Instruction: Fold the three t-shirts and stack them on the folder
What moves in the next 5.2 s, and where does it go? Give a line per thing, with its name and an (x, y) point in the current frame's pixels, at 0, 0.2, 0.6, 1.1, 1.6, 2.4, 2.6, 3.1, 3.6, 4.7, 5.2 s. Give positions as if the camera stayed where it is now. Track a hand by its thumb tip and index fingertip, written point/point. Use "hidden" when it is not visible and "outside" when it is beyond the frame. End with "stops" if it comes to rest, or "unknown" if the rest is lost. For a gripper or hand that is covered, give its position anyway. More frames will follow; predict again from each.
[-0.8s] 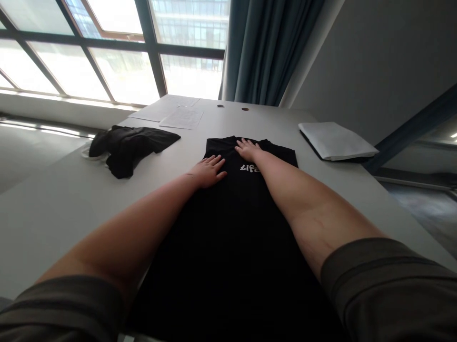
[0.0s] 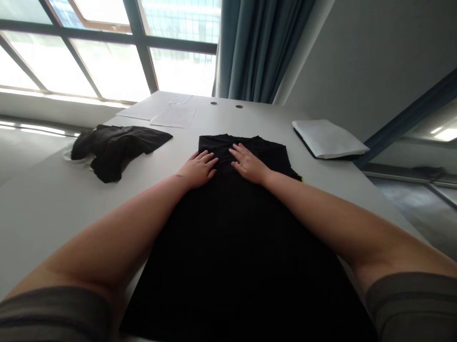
black t-shirt with white and yellow print: (239, 223) (239, 223) (239, 223) (239, 223) (239, 223) (231, 221) (235, 216) (248, 220) (247, 219) (240, 216) (244, 214)
left hand: (215, 170)/(218, 159) (216, 171)/(222, 164) (246, 252)/(257, 228) (195, 306)/(216, 270) (148, 283)/(146, 268) (135, 303)/(139, 300) (136, 314)/(136, 312) outside (224, 310)/(243, 269) (354, 330)/(359, 315) outside/(378, 332)
right hand: (232, 163)/(230, 150) (257, 215)/(246, 194) (286, 259)/(272, 229) (292, 266)/(279, 231) (263, 206)/(260, 205) (197, 145)/(196, 140) (206, 134)/(205, 135) (233, 142)/(235, 139) (229, 148)/(234, 139) (283, 147)/(277, 149) (290, 137)/(278, 138)

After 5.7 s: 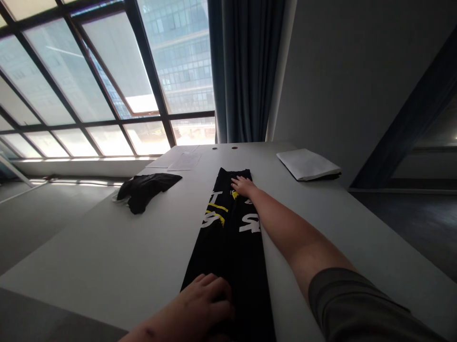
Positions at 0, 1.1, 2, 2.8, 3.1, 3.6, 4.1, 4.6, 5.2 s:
black t-shirt with white and yellow print: (232, 242) (228, 242) (228, 241) (230, 241) (226, 243) (228, 246) (232, 227) stops
left hand: (227, 341)/(233, 323) (181, 284)/(205, 275) (183, 297)/(210, 289) (188, 284)/(205, 285) (174, 300)/(198, 315) (178, 300)/(205, 299) (207, 233)/(206, 234) (209, 235)/(212, 219) (206, 225)/(215, 219)
right hand: (232, 181)/(232, 177) (278, 306)/(243, 291) (263, 313)/(241, 302) (279, 331)/(257, 323) (263, 300)/(247, 301) (266, 339)/(243, 323) (256, 234)/(263, 244) (258, 234)/(256, 229) (243, 259)/(233, 234)

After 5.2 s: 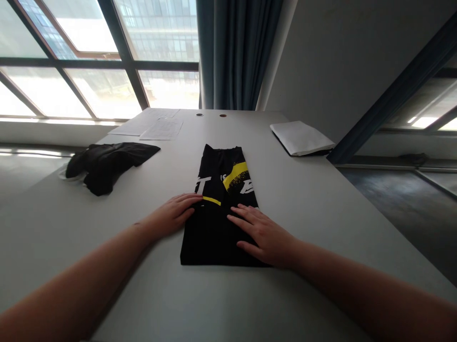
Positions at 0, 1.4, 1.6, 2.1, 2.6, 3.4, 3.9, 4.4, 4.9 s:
left hand: (194, 208)/(204, 199) (194, 207)/(201, 204) (202, 198)/(208, 197) (208, 152)/(206, 148) (203, 148)/(202, 149) (210, 151)/(203, 144) (212, 150)/(208, 136) (209, 152)/(212, 143) (208, 146)/(208, 141)
right hand: (237, 241)/(226, 216) (216, 212)/(210, 208) (214, 211)/(211, 208) (230, 172)/(227, 168) (230, 157)/(229, 151) (228, 155)/(227, 149) (238, 149)/(236, 146) (235, 155)/(232, 145) (240, 149)/(236, 143)

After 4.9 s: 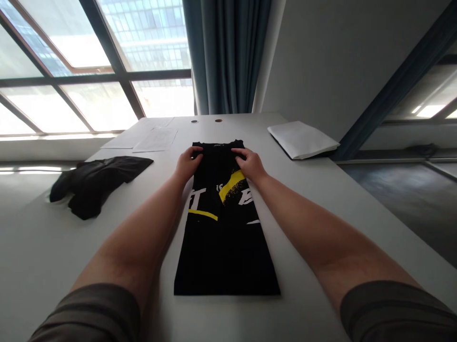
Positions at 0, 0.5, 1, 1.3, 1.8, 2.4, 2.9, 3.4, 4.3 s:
black t-shirt with white and yellow print: (224, 219) (225, 232) (225, 233) (225, 233) (225, 234) (226, 234) (226, 228) (225, 232) (222, 212)
left hand: (201, 156)/(202, 150) (190, 207)/(201, 202) (200, 192)/(207, 192) (203, 196)/(210, 185) (207, 207)/(217, 197) (208, 198)/(207, 207) (241, 303)/(237, 271) (233, 286)/(241, 275) (209, 233)/(206, 221)
right hand: (236, 157)/(231, 150) (253, 197)/(232, 192) (242, 192)/(238, 195) (235, 213)/(240, 209) (237, 210)/(247, 210) (235, 198)/(230, 181) (237, 199)/(224, 189) (237, 200)/(224, 191) (248, 225)/(249, 230)

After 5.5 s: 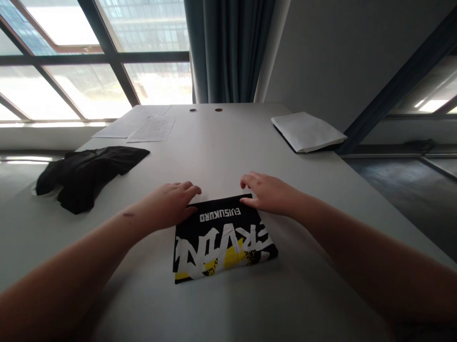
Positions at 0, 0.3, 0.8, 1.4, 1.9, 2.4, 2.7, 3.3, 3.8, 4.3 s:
black t-shirt with white and yellow print: (223, 237) (225, 238) (224, 237) (221, 222) (228, 210) (220, 196) (217, 196) (211, 196) (215, 187) (239, 164)
left hand: (198, 209)/(202, 197) (224, 215)/(223, 197) (222, 211)/(221, 201) (210, 192)/(201, 194) (222, 206)/(226, 197) (222, 211)/(227, 191) (208, 191)/(207, 176) (190, 178)/(186, 169) (179, 176)/(181, 168) (181, 174)/(179, 166)
right hand: (242, 201)/(243, 192) (231, 202)/(230, 200) (229, 198)/(237, 200) (232, 186)/(242, 191) (237, 179)/(245, 185) (239, 176)/(238, 166) (233, 195)/(226, 184) (230, 200)/(221, 187) (232, 194)/(227, 170) (252, 173)/(252, 150)

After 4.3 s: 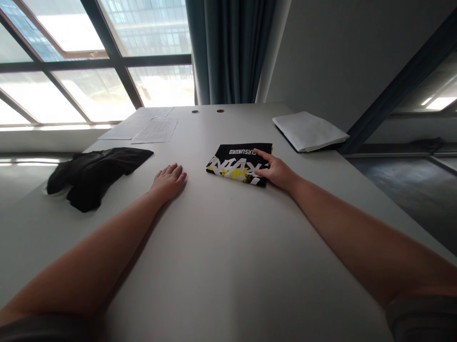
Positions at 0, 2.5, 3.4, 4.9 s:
black t-shirt with white and yellow print: (240, 163) (317, 132) stops
plain dark t-shirt: (94, 174) (94, 174) (87, 177) (187, 178)
left hand: (184, 174)/(181, 167) (144, 169)/(135, 157) (121, 168)/(112, 164) (138, 160)/(138, 165)
right hand: (253, 173)/(253, 150) (316, 153)/(315, 154) (274, 161)/(281, 155) (224, 181)/(217, 184)

